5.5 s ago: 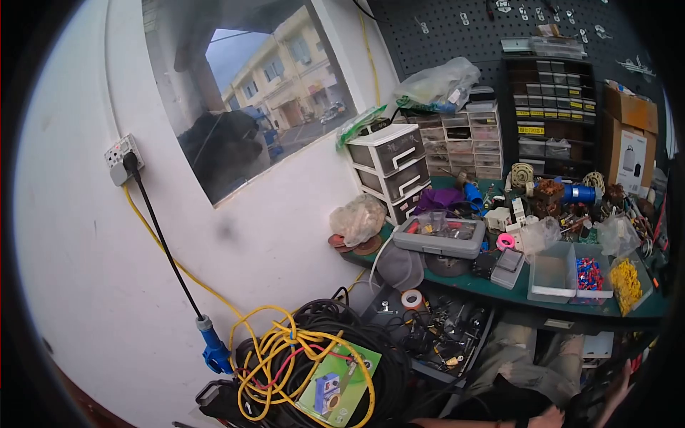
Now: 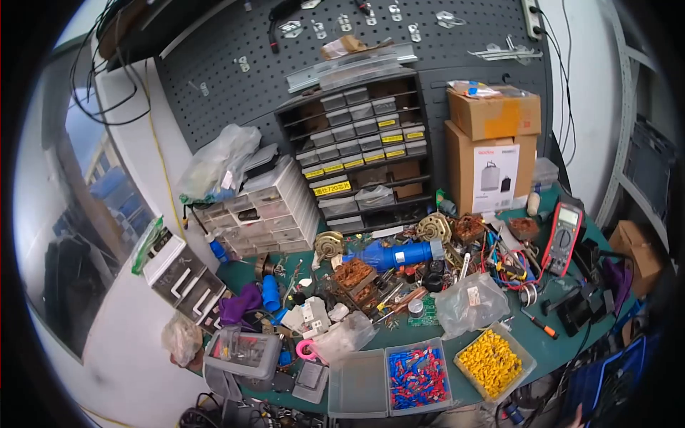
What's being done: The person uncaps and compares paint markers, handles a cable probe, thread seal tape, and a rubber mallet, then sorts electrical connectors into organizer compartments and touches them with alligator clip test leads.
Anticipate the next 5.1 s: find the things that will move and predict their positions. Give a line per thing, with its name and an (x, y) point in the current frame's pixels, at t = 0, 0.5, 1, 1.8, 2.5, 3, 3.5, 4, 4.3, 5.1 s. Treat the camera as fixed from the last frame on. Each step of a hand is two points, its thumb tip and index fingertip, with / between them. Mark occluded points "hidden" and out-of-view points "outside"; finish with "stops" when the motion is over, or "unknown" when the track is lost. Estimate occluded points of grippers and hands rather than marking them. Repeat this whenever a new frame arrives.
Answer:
left hand: outside outside outside outside outside (248, 420)/outside unknown

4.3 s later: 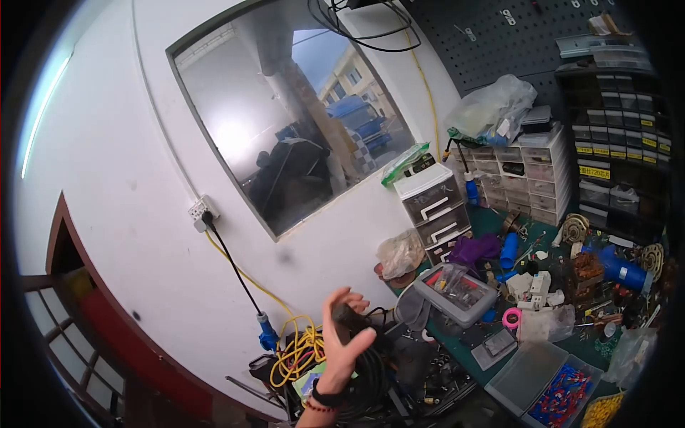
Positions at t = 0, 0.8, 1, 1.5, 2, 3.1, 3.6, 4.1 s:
black rubber mallet: (385, 345) (399, 350) (368, 348) (375, 364) (384, 352) (369, 355) (397, 344) (407, 333)
left hand: (372, 317)/(365, 308) (403, 321)/(391, 342) (366, 321)/(365, 319) (364, 327)/(364, 340) (372, 321)/(370, 345) (379, 325)/(370, 346) (382, 316)/(378, 337) (387, 321)/(378, 336)
right hand: outside (531, 420)/(534, 421) (531, 397)/(533, 398) (530, 399)/(533, 401) (536, 399)/(539, 401) outside outside outside

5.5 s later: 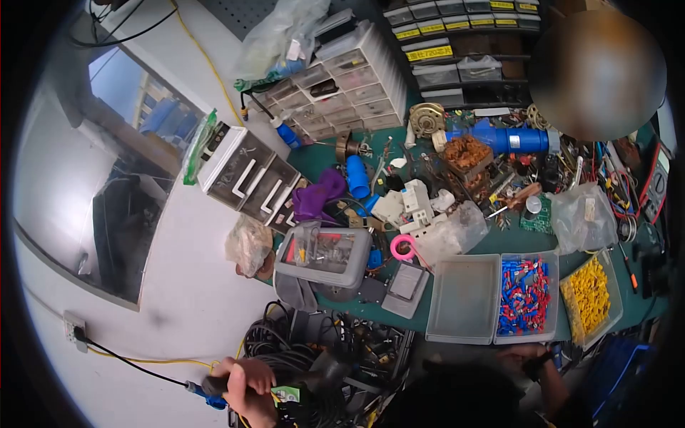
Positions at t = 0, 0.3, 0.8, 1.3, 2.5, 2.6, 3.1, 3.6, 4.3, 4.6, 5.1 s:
black rubber mallet: (294, 377) (318, 367) (302, 365) (319, 335) (330, 337) (330, 337) (330, 338) (332, 331) stops
left hand: (242, 360)/(253, 383) (268, 348)/(274, 372) (260, 344)/(265, 370) (266, 318)/(272, 326) (382, 355)/(379, 343) (383, 355)/(380, 342) (386, 355)/(385, 343) (385, 329)/(378, 315) (467, 367)/(453, 362) (475, 350)/(459, 353) (475, 328)/(459, 333)
right hand: (500, 355)/(507, 356) (498, 356)/(506, 356) (500, 356)/(500, 358) (498, 355)/(512, 359) (496, 355)/(512, 360) (496, 356)/(512, 360) (496, 357)/(512, 362) (498, 358)/(513, 363) (507, 370)/(513, 378) (512, 372)/(513, 382) (519, 354)/(519, 360)

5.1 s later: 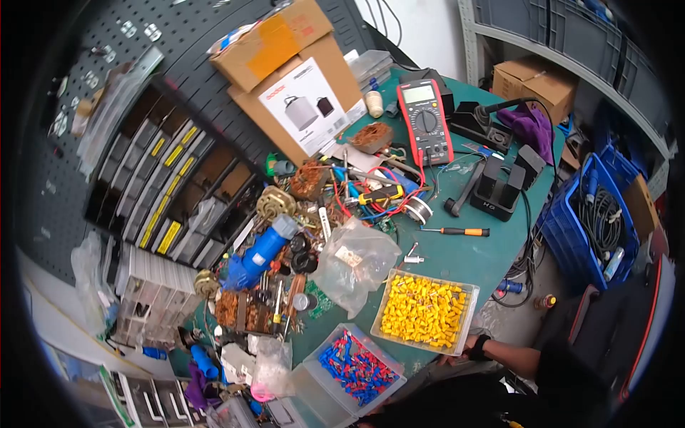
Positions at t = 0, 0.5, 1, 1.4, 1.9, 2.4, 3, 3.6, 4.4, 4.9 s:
left hand: (394, 373)/(387, 386) (390, 371)/(382, 384) (392, 379)/(385, 391) (389, 386)/(386, 399) (381, 420)/(382, 425) outside (304, 418)/(310, 413) (281, 425)/(287, 421) (349, 420)/(355, 417) outside
right hand: (441, 362)/(448, 363) (440, 361)/(449, 362) (518, 360)/(521, 364) (490, 416)/(512, 409) (491, 417)/(509, 407) (493, 364)/(500, 360) (342, 283)/(347, 274) (304, 292)/(310, 284) (415, 298)/(421, 293) (498, 341)/(505, 340)

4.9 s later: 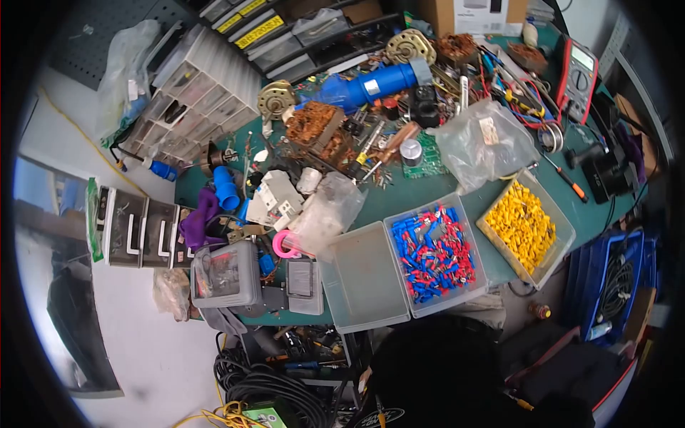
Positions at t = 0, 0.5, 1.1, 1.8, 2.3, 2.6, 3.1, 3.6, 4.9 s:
left hand: (395, 363)/(398, 364) (397, 375)/(398, 376) (408, 341)/(408, 342) (450, 230)/(446, 230) (448, 229)/(444, 228) (453, 233)/(448, 231) (440, 255)/(436, 251) (417, 273)/(413, 270) (392, 303)/(387, 299)
right hand: (506, 313)/(508, 316) (507, 331)/(509, 335) (519, 317)/(518, 323) (557, 261)/(550, 269) (552, 291)/(544, 298) (556, 320)/(544, 328) unknown

